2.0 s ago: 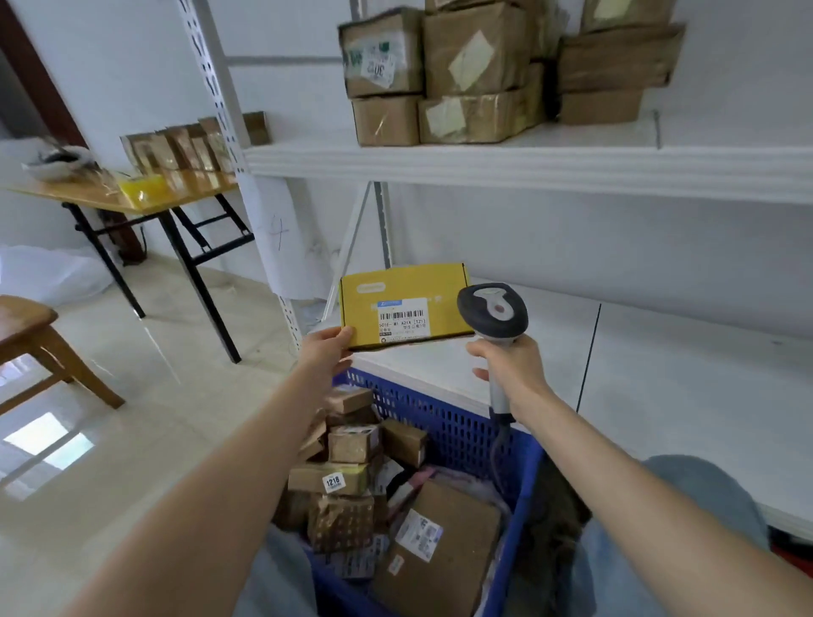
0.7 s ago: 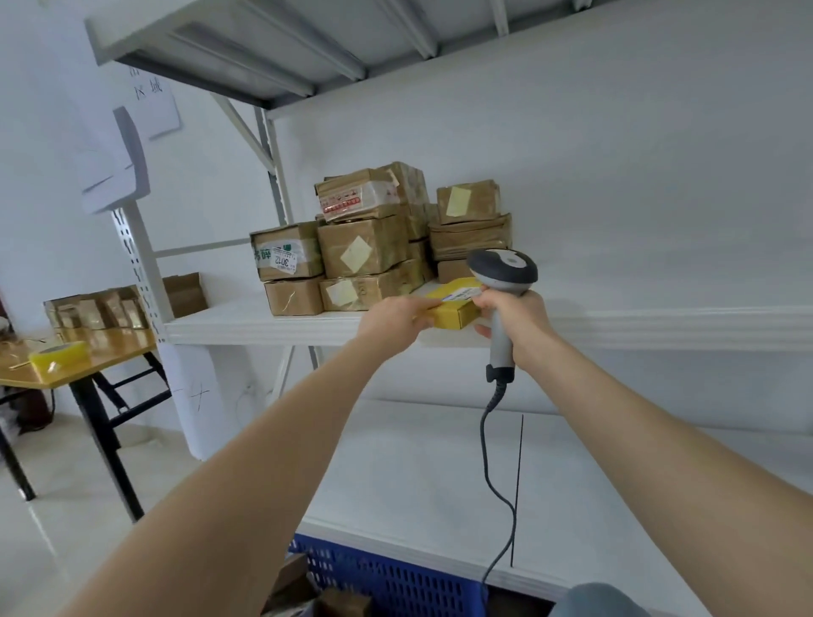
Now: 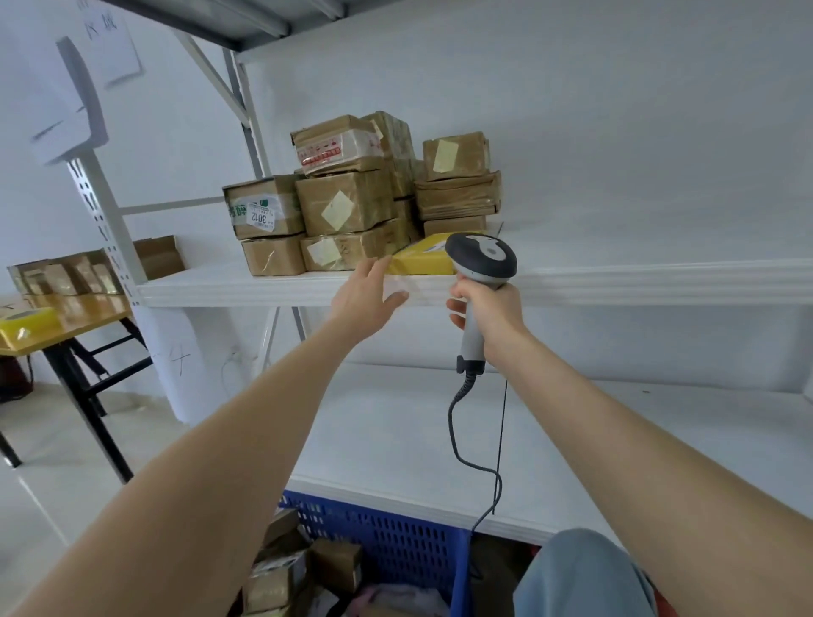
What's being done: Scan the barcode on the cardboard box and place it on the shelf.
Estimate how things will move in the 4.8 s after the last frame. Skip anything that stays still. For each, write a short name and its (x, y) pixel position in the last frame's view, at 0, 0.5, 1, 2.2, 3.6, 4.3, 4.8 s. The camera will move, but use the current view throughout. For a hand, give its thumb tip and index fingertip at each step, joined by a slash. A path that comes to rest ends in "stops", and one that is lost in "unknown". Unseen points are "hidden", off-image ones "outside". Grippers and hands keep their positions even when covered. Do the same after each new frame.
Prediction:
handheld barcode scanner: (479, 280) (376, 452) (331, 535) (331, 563) (393, 563) (386, 586) (384, 585)
flat cardboard box with 1218 sticker: outside outside outside (270, 609) (363, 541) (366, 550) (369, 550)
left hand: (405, 289)/(387, 254) (312, 490)/(297, 468) (262, 572)/(248, 557) (237, 591)/(224, 610) (323, 585)/(325, 577) (327, 596)/(326, 585) (328, 596)/(326, 585)
right hand: (452, 290)/(452, 285) (356, 466)/(357, 461) (314, 545)/(313, 546) (308, 577)/(316, 576) (372, 570)/(372, 583) (367, 604)/outside (365, 603)/outside

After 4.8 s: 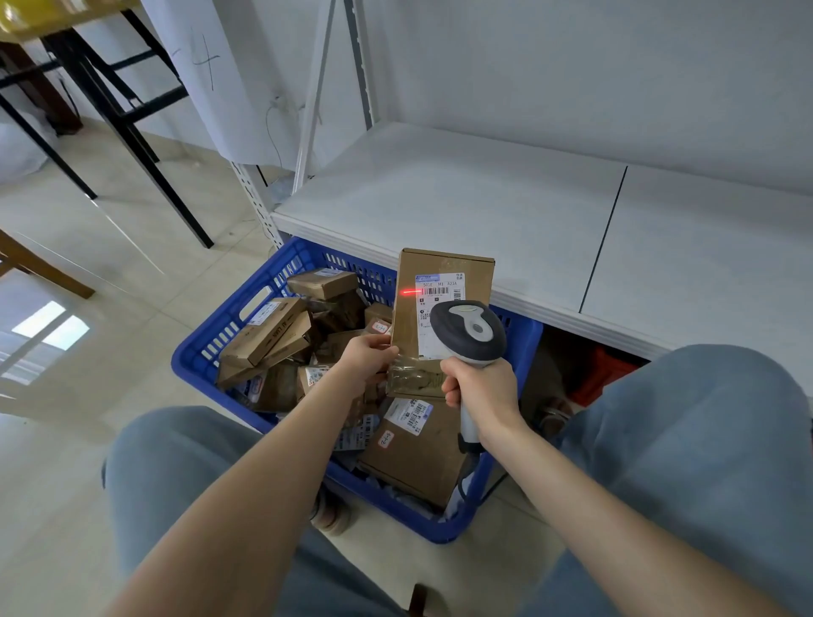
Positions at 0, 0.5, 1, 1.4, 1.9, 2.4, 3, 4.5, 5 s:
handheld barcode scanner: (469, 356) (469, 337) (496, 306) (576, 276) outside outside outside (444, 351) (437, 344)
flat cardboard box with 1218 sticker: (438, 321) (439, 311) (446, 297) (445, 224) outside outside outside hidden hidden
small cardboard box with 010 label: (379, 327) (379, 327) (379, 327) (379, 327) (379, 327) (379, 327) (379, 327) (393, 341) (398, 344)
left hand: (396, 351)/(393, 341) (400, 340)/(397, 333) (401, 319)/(402, 314) (383, 262)/(392, 257) outside outside outside (375, 342)/(360, 325) (378, 330)/(374, 335)
right hand: (444, 367)/(441, 381) (447, 351)/(445, 362) (470, 318)/(470, 323) (528, 280)/(540, 282) outside outside outside (428, 338)/(426, 346) (420, 336)/(423, 343)

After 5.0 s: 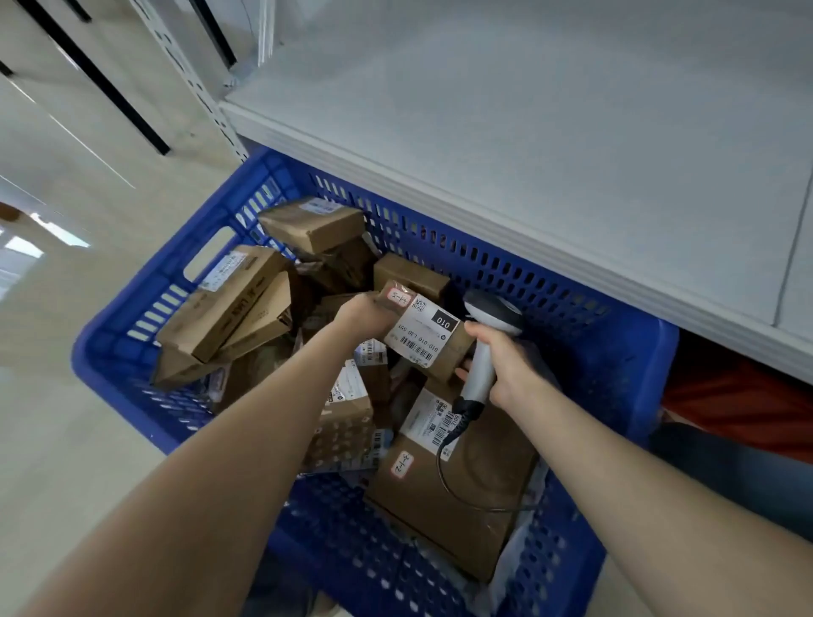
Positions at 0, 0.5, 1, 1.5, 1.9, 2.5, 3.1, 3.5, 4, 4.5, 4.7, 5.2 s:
handheld barcode scanner: (486, 338) (545, 333) (558, 337) (622, 299) (610, 331) (586, 383) (551, 437) (572, 413) outside hidden hidden hidden
small cardboard box with 010 label: (424, 331) (429, 292) (443, 258) (474, 310) (470, 317) (447, 323) (450, 311) (449, 304) (579, 165) hidden hidden hidden
left hand: (395, 310)/(389, 313) (391, 289)/(334, 225) (435, 319)/(412, 258) (432, 347)/(422, 307) (396, 314)/(388, 304) (390, 325)/(361, 292) (392, 333)/(368, 295) (399, 329)/(359, 285) (508, 239)/(437, 213) unknown
right hand: (461, 326)/(462, 332) (494, 325)/(497, 324) (508, 323)/(505, 322) (567, 291)/(570, 280) (559, 328)/(556, 313) (526, 390)/(527, 394) (499, 446)/(504, 491) (517, 417)/(521, 447) outside/(803, 373) unknown

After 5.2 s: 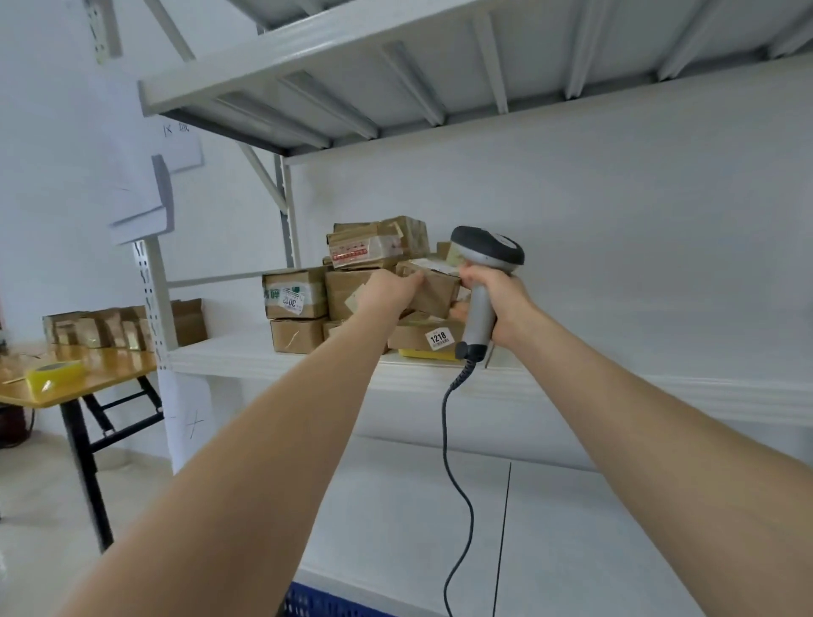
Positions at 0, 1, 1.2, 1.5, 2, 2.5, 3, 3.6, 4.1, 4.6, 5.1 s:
handheld barcode scanner: (484, 274) (507, 316) (504, 318) (506, 324) (477, 351) (371, 563) outside outside outside outside outside
small cardboard box with 010 label: (429, 288) (452, 299) (451, 298) (446, 296) stops
left hand: (421, 268)/(402, 288) (459, 346)/(459, 284) (457, 342)/(458, 283) (454, 341)/(454, 282) (422, 374)/(421, 312) (317, 599)/(315, 531) outside outside outside outside outside
right hand: (450, 272)/(457, 275) (477, 315)/(487, 317) (474, 318)/(485, 320) (478, 324)/(485, 326) (445, 347)/(448, 352) (345, 562)/(350, 573) outside outside outside outside outside

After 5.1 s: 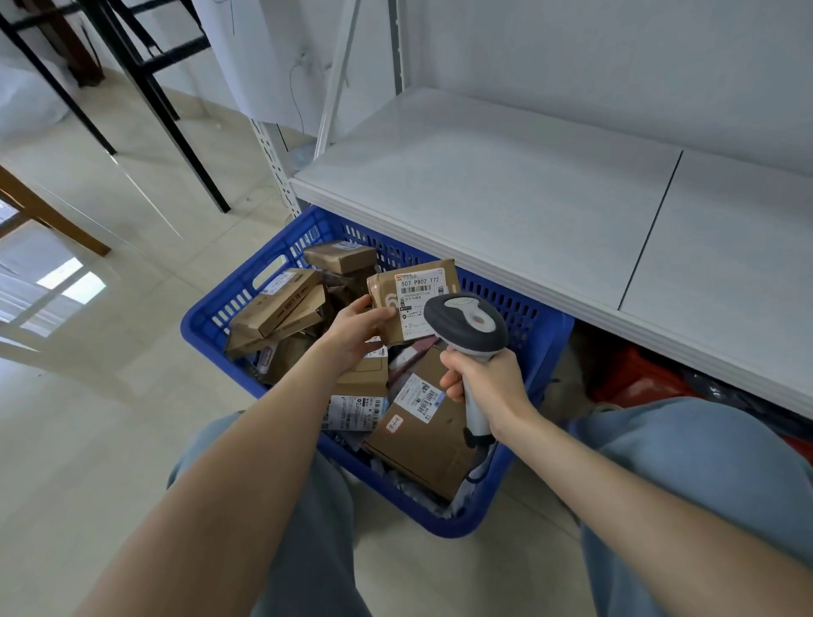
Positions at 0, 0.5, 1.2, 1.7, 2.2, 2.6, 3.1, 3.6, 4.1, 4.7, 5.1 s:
handheld barcode scanner: (469, 349) (467, 352) (488, 332) (560, 223) hidden hidden hidden hidden outside hidden hidden
small patterned cardboard box: (414, 302) (413, 303) (419, 299) (444, 203) hidden hidden hidden hidden hidden hidden hidden
left hand: (396, 316)/(380, 300) (395, 318)/(375, 302) (398, 306)/(382, 294) (391, 204)/(386, 196) unknown
right hand: (442, 354)/(442, 369) (442, 363)/(442, 378) (460, 337)/(462, 341) (513, 233)/(521, 215) unknown

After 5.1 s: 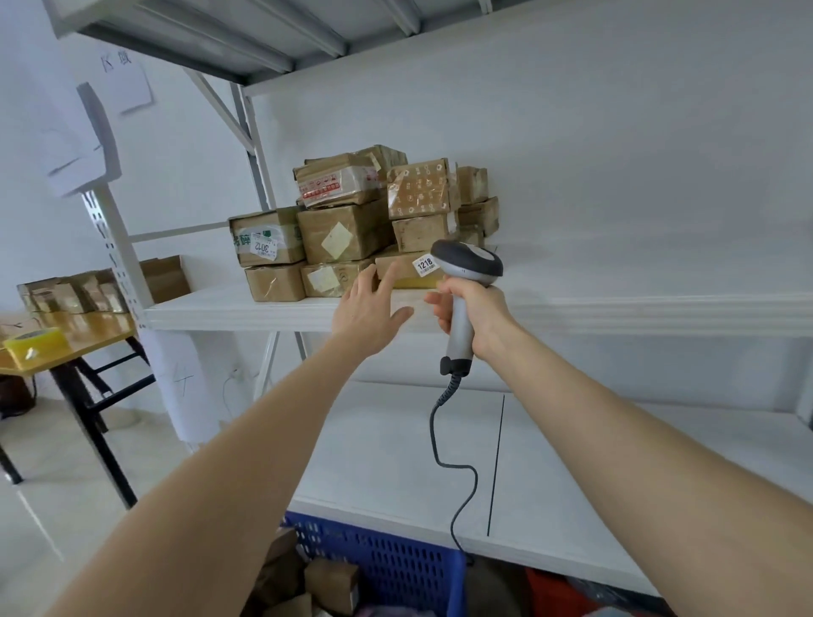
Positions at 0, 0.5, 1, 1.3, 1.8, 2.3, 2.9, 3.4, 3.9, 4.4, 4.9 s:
handheld barcode scanner: (465, 286) (378, 500) (356, 594) outside outside outside outside (382, 605) outside outside outside
large flat cardboard box: outside outside outside outside outside outside outside outside outside outside (333, 599)
left hand: (409, 303)/(393, 261) (323, 507)/(309, 467) outside/(283, 613) outside outside outside outside outside outside outside outside
right hand: (435, 292)/(435, 291) (353, 510)/(354, 513) (336, 596)/(335, 606) outside outside outside outside (363, 613)/outside outside outside outside

